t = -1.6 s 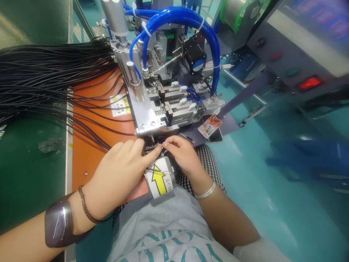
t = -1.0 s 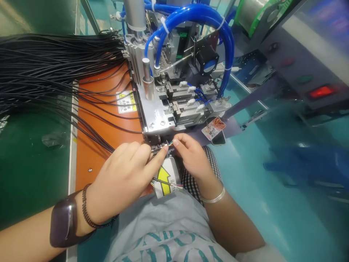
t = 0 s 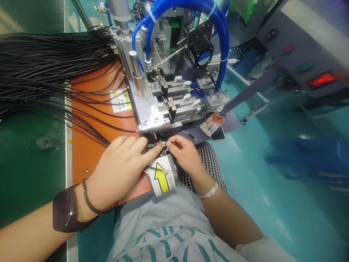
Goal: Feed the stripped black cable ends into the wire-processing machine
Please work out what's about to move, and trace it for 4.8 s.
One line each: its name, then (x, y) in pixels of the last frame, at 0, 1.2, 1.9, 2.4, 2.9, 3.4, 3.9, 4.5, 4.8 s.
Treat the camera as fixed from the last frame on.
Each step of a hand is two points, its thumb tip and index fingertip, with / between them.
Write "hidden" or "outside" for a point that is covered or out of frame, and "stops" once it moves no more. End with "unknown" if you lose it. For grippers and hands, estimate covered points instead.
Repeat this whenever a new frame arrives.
black cable with stripped end: (152, 146) (151, 147) (150, 146) (148, 148) (151, 148) (151, 148) (137, 152) (131, 143) (127, 139)
black cable with stripped end: (153, 167) (154, 166) (154, 167) (152, 171) (150, 172) (149, 177) (144, 175) (146, 166) (146, 162)
black cable with stripped end: (152, 170) (153, 169) (153, 172) (151, 175) (149, 175) (148, 180) (145, 176) (139, 170) (140, 172)
left hand: (143, 155)/(161, 146) (145, 154)/(162, 145) (145, 154)/(154, 148) (136, 159)/(142, 165) (134, 162)/(142, 155) (131, 168)/(144, 151) (128, 165)/(137, 171) unknown
right hand: (167, 145)/(167, 147) (167, 140)/(165, 141) (168, 144)/(159, 140) (165, 140)/(168, 145) (165, 139)/(167, 147) (174, 145)/(173, 146) (156, 183)/(142, 185) (157, 177)/(146, 180) (161, 217)/(145, 181)

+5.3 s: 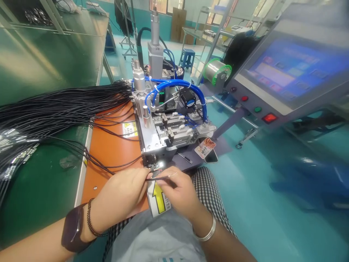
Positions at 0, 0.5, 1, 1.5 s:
black cable with stripped end: (149, 172) (152, 173) (153, 169) (153, 167)
left hand: (145, 178)/(148, 180) (145, 181)/(147, 184) (141, 174)/(155, 168) (144, 174)/(155, 167)
right hand: (160, 179)/(155, 179) (158, 172)/(153, 173) (163, 167)/(165, 170) (165, 165)/(165, 168)

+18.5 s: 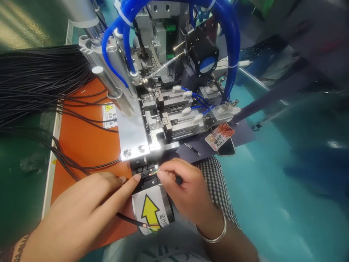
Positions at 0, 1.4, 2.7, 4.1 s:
black cable with stripped end: (130, 220) (147, 206) (152, 202) (152, 199)
left hand: (116, 197)/(136, 177) (117, 187)/(143, 173) (126, 190)/(153, 169) (125, 189)/(154, 168)
right hand: (160, 173)/(158, 178) (161, 170)/(163, 175) (163, 165)/(162, 171) (162, 166)/(161, 170)

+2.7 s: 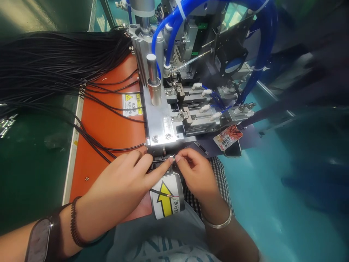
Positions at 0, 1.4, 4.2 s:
black cable with stripped end: (158, 162) (158, 161) (150, 161)
left hand: (141, 175)/(169, 159) (141, 174)/(170, 158) (126, 178)/(149, 170)
right hand: (177, 156)/(176, 162) (177, 157)/(176, 160) (201, 177)/(205, 189)

